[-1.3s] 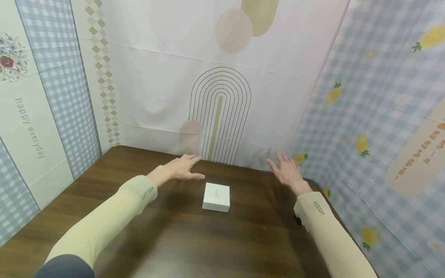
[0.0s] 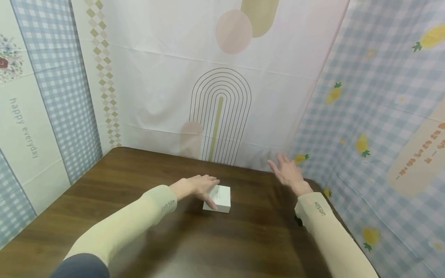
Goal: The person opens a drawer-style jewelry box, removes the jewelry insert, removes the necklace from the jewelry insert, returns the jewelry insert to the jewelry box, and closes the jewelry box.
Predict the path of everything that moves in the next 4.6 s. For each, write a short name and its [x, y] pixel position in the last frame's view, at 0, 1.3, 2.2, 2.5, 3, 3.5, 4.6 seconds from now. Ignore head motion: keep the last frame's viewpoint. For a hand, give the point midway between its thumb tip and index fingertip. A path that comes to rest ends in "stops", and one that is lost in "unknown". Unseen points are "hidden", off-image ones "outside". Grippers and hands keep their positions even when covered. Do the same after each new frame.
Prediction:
right hand: [275, 156] [274, 158] [271, 162] [268, 170] [261, 181] [249, 188] [236, 192]

